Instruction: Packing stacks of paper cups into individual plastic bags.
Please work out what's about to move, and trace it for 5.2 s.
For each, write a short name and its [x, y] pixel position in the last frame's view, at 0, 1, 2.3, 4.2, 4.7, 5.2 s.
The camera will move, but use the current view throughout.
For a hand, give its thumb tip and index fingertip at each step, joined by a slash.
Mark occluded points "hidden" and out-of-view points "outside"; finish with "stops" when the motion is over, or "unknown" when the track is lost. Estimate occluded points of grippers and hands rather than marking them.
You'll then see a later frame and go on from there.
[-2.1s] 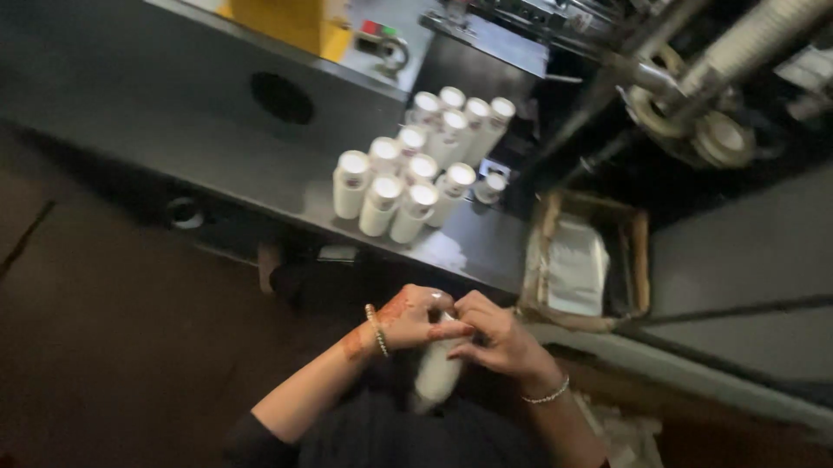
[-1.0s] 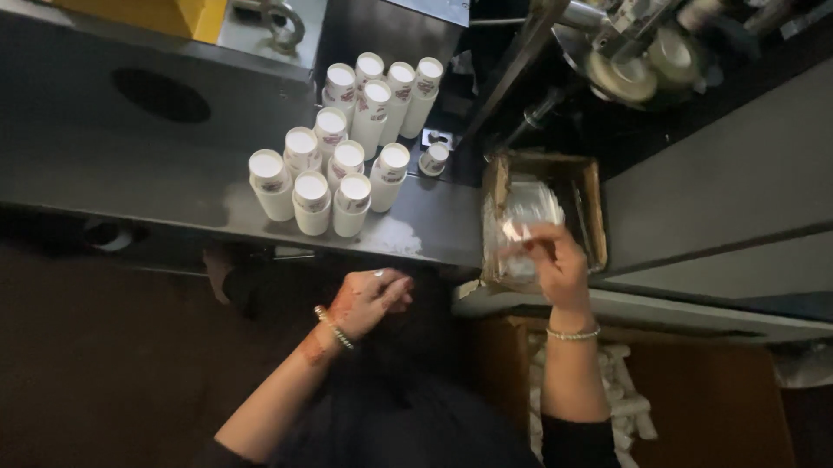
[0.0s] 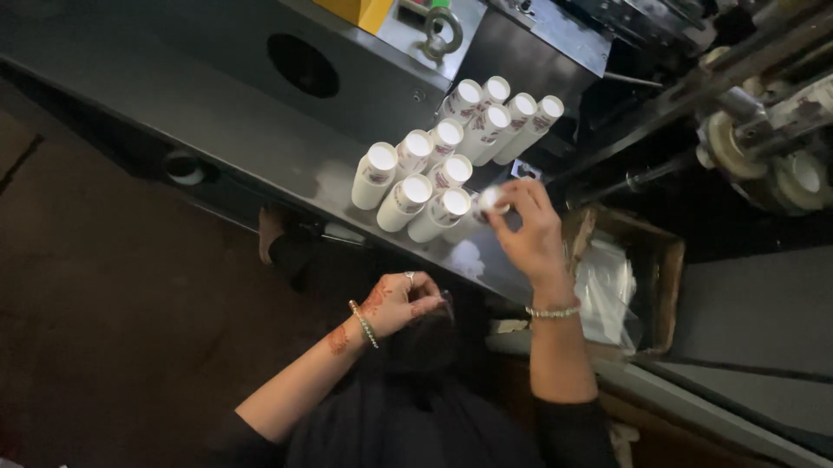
stack of white paper cups: [476, 213] [463, 220] [481, 271] hidden hidden hidden
clear plastic bag: [442, 312] [466, 312] [480, 279] hidden hidden hidden
left hand: [442, 302]/[435, 301] [465, 288]/[459, 302] [462, 231]/[460, 223] [479, 275]/[481, 270] [482, 271]/[479, 269] [494, 331]/[506, 282]
right hand: [490, 212]/[501, 202] [472, 285]/[474, 287] [494, 221]/[495, 219] unknown

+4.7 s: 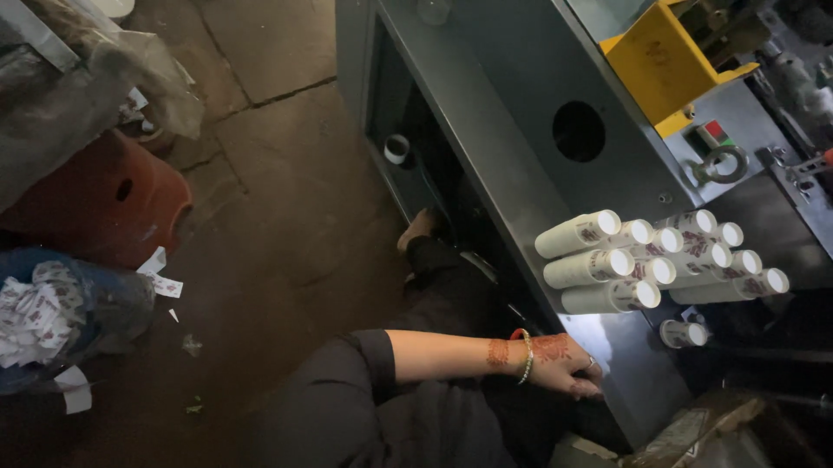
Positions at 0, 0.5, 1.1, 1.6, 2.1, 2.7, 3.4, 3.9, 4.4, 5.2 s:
stack of white paper cups: [609, 295] [609, 295] [609, 295] [609, 295] [609, 295] [609, 295] [580, 334] [542, 395] [552, 451] hidden
clear plastic bag: hidden hidden [639, 447] [617, 411] [591, 453] [596, 432] [645, 344] [527, 402] [525, 451] hidden
left hand: [597, 394]/[590, 392] [579, 454]/[615, 422] [581, 383]/[578, 380] [591, 363]/[577, 361] [551, 378]/[590, 392] [563, 392]/[557, 388] [556, 318]/[555, 320] [563, 340]/[570, 338] [574, 460]/[569, 432] outside

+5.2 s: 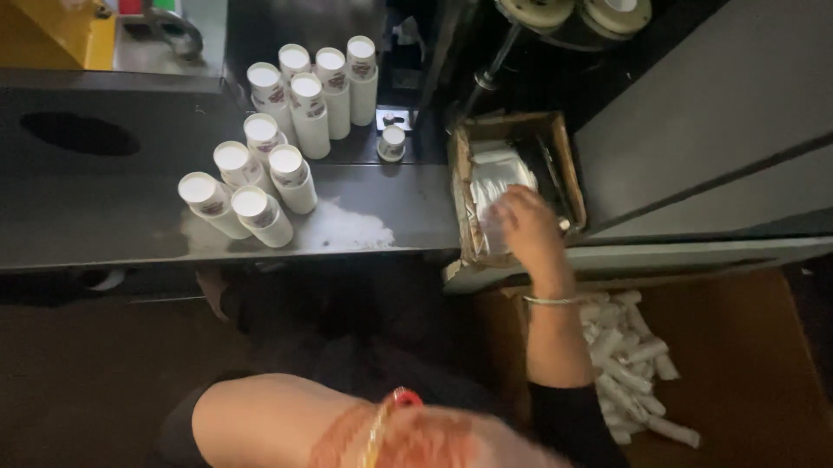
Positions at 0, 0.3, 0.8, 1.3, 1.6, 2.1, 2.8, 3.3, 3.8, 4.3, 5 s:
stack of white paper cups: [293, 178] [293, 178] [293, 178] [293, 178] [284, 174] [315, 215] stops
stack of white paper cups: [310, 116] [310, 116] [310, 116] [310, 116] [310, 116] [310, 116] [312, 139] [333, 227] stops
clear plastic bag: [498, 202] [500, 195] [497, 228] [370, 260] [361, 268] [348, 281] [332, 295] [393, 299] [384, 312] [395, 306] [405, 222]
left hand: [486, 440]/[516, 436] [466, 447]/[501, 437] [449, 240]/[446, 216] [354, 246]/[344, 257] [281, 245]/[273, 246] [302, 241]/[296, 232] [324, 298]/[329, 293] [362, 311]/[371, 301] [353, 290]/[355, 266] [356, 289]/[363, 292] [346, 236]/[359, 227]
right hand: [500, 213]/[497, 201] [494, 210]/[497, 205] [525, 235]/[518, 237] [400, 254]/[391, 250] [297, 175]/[291, 157] [319, 219]/[317, 195] [327, 126]/[331, 109] [380, 230]/[375, 211] [382, 305]/[380, 299] [389, 280]/[390, 289] [391, 193]/[395, 192]

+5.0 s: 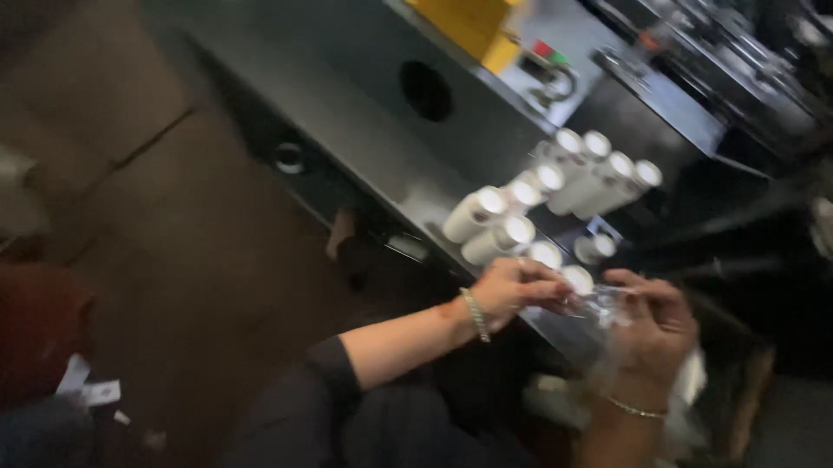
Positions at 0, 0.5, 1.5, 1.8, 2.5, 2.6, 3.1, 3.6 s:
stack of white paper cups: [573, 282] [526, 344] [551, 411] outside hidden hidden hidden hidden
clear plastic bag: [603, 316] [525, 348] [548, 410] outside hidden hidden hidden hidden
clear plastic bag: hidden hidden hidden [680, 363] [684, 368] [659, 371] [521, 346] [497, 348]
left hand: [557, 288]/[567, 289] [522, 300]/[521, 295] [558, 407]/[560, 395] [536, 339]/[531, 340] [541, 332]/[537, 334] [551, 323]/[547, 328] [522, 310]/[527, 309] [515, 333]/[495, 331]
right hand: [616, 288]/[618, 289] [559, 306]/[563, 293] [574, 442]/[597, 439] [698, 457]/[700, 454] [696, 366]/[696, 354] [674, 380]/[669, 372] [529, 358]/[518, 344] [628, 166]/[643, 158]

